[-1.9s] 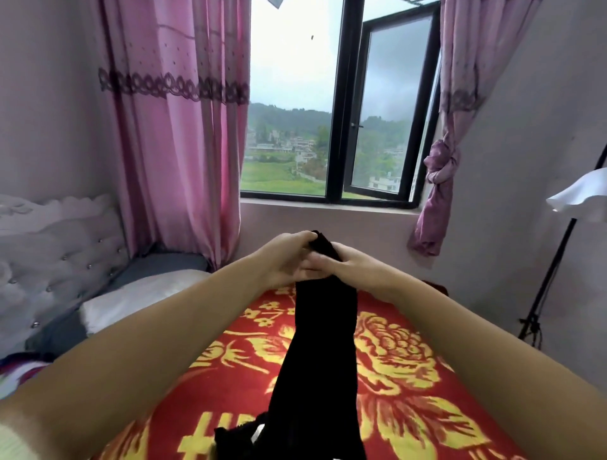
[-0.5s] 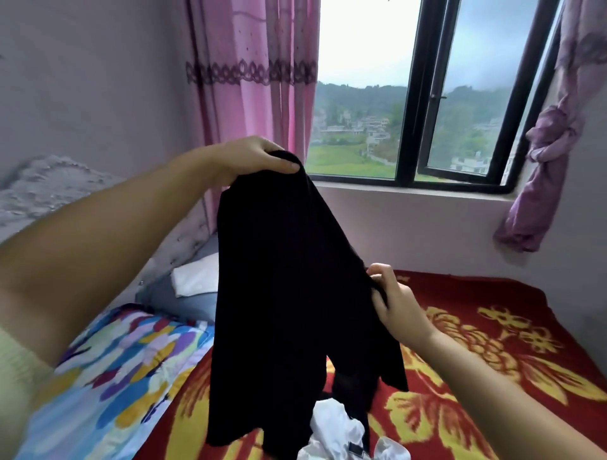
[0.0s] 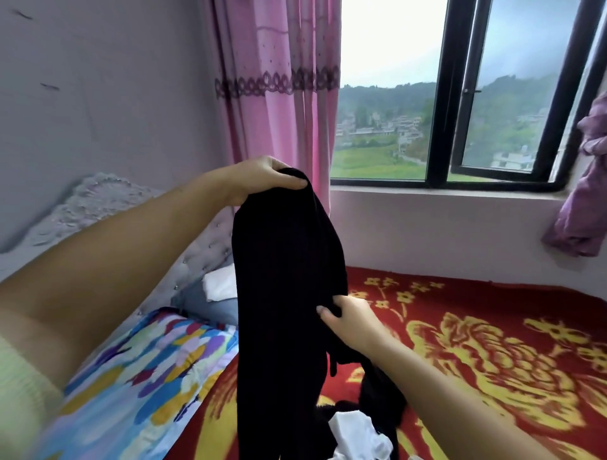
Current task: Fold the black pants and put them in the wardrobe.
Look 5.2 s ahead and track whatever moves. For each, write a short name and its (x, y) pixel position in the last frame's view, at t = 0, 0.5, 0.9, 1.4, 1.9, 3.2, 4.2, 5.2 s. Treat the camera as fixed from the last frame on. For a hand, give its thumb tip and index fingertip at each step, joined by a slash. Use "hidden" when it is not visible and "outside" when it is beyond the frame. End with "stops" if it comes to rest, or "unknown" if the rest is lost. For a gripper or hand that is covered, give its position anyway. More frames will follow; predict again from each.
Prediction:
black pants: (286, 308) (271, 327) (230, 289) (207, 393) (211, 439) (206, 425) (209, 424) (208, 449)
left hand: (307, 187)/(303, 191) (215, 218)/(217, 220) (189, 201)/(191, 200) (176, 452)/(186, 446) outside outside outside/(193, 459) outside/(205, 458)
right hand: (316, 305)/(321, 315) (319, 291)/(332, 293) (323, 259)/(316, 255) (296, 384)/(286, 386) (276, 420)/(287, 413) outside outside outside

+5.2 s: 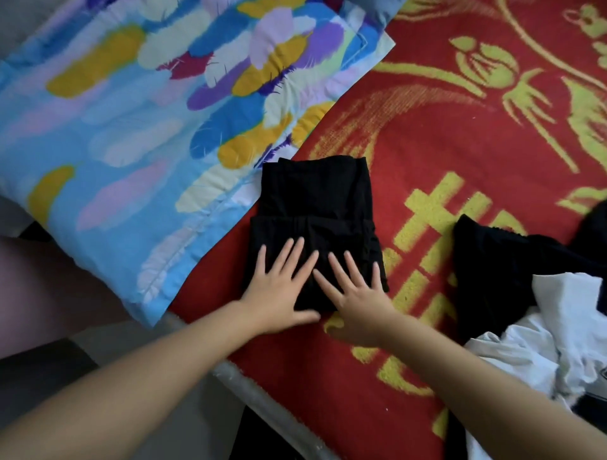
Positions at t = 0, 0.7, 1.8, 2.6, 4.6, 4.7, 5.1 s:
black pants: (315, 232) (322, 253) (316, 231) (292, 258) outside outside outside
left hand: (317, 310)/(313, 247) (278, 232)/(285, 228) (309, 280)/(302, 234) (227, 277)/(265, 192) unknown
right hand: (325, 322)/(317, 264) (373, 218)/(350, 207) (328, 273)/(327, 228) (371, 250)/(297, 199) outside outside outside

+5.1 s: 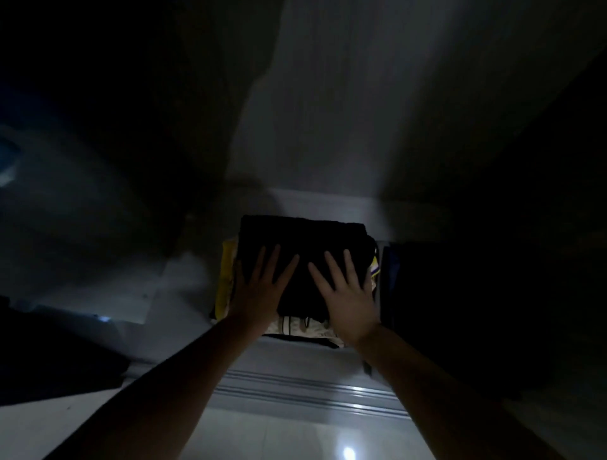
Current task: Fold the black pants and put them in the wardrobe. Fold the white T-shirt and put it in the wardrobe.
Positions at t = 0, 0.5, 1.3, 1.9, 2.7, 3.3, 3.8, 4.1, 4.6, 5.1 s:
left hand: (267, 323)/(287, 269) (294, 314)/(314, 253) unknown
right hand: (327, 310)/(312, 260) (341, 314)/(335, 272) unknown

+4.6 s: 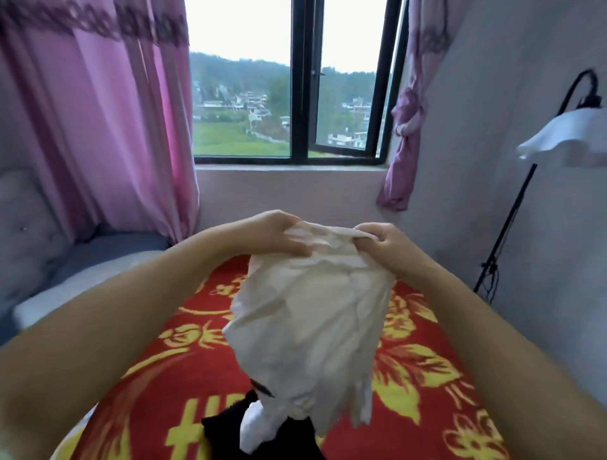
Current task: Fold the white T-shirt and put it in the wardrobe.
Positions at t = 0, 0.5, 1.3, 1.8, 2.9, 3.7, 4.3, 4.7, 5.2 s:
white printed T-shirt: (308, 327) (343, 315) (358, 315) (295, 345) (312, 330) (342, 306) (307, 317) (315, 320) (338, 308)
left hand: (313, 249)/(301, 249) (284, 188)/(291, 201) (323, 312)/(312, 318) (321, 235)/(320, 245) (335, 215)/(340, 225) (281, 224)/(286, 244) (331, 241)/(323, 235) (330, 203)/(323, 223) (268, 234)/(262, 243)
right hand: (351, 240)/(350, 252) (377, 182)/(363, 189) (407, 132)/(406, 123) (321, 312)/(322, 311) (313, 243)/(328, 205) (429, 167)/(409, 182) (341, 203)/(332, 210) (327, 229)/(319, 223) (402, 176)/(409, 198)

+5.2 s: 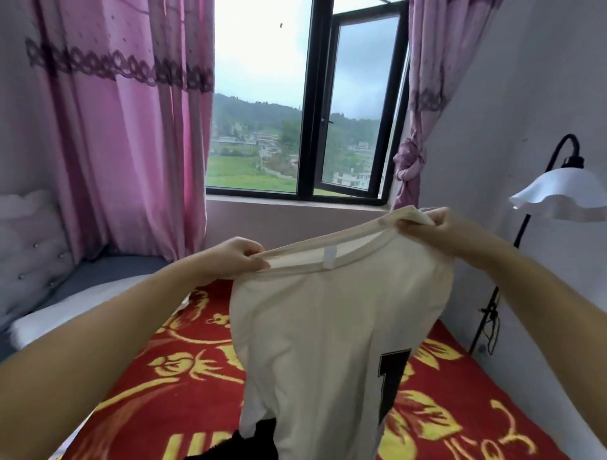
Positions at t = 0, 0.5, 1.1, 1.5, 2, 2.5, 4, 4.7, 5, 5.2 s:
white printed T-shirt: (332, 341) (341, 337) (321, 357) (317, 339) (326, 338) (294, 329) (140, 309) outside outside outside
left hand: (271, 265)/(265, 273) (269, 209)/(271, 220) (272, 241)/(275, 250) (322, 248)/(337, 246) (333, 231)/(332, 237) (321, 195)/(321, 206) (43, 205)/(53, 207) outside outside outside
right hand: (394, 221)/(401, 240) (407, 233)/(421, 253) (375, 239)/(379, 259) (312, 232)/(303, 247) (345, 241)/(344, 249) (358, 272)/(348, 279) (215, 269)/(215, 267) outside outside/(233, 452) (230, 458)/outside

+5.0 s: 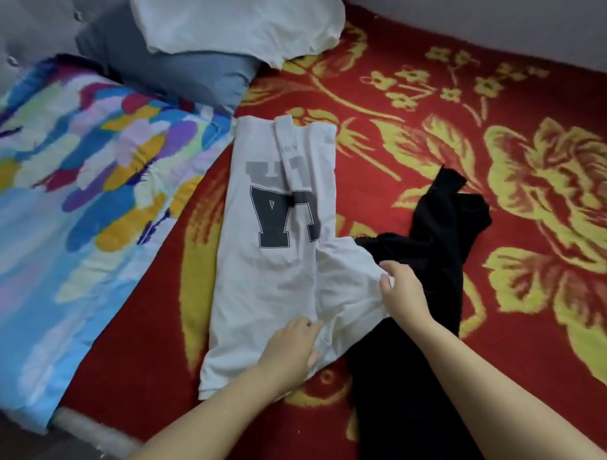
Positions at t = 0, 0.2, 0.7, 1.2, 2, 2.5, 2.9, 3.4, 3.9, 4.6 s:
white printed T-shirt: (280, 258) (278, 253) (285, 256) (289, 258) (279, 249) (261, 287) (273, 265) (271, 273) (271, 289) (272, 288)
left hand: (319, 342)/(322, 316) (333, 327)/(334, 305) (326, 343)/(333, 330) (245, 399)/(252, 349) (211, 370)/(240, 350) (188, 365)/(197, 378) (233, 308)/(231, 284) (206, 365)/(247, 339) (218, 385)/(243, 356) (198, 382)/(234, 357)
right hand: (382, 273)/(382, 260) (375, 261)/(372, 266) (382, 277)/(399, 273) (393, 288)/(411, 309) (316, 348)/(287, 319) (306, 377)/(283, 385) (292, 361)/(294, 317) (296, 374)/(269, 341) (264, 382)/(255, 351) (302, 392)/(272, 353)

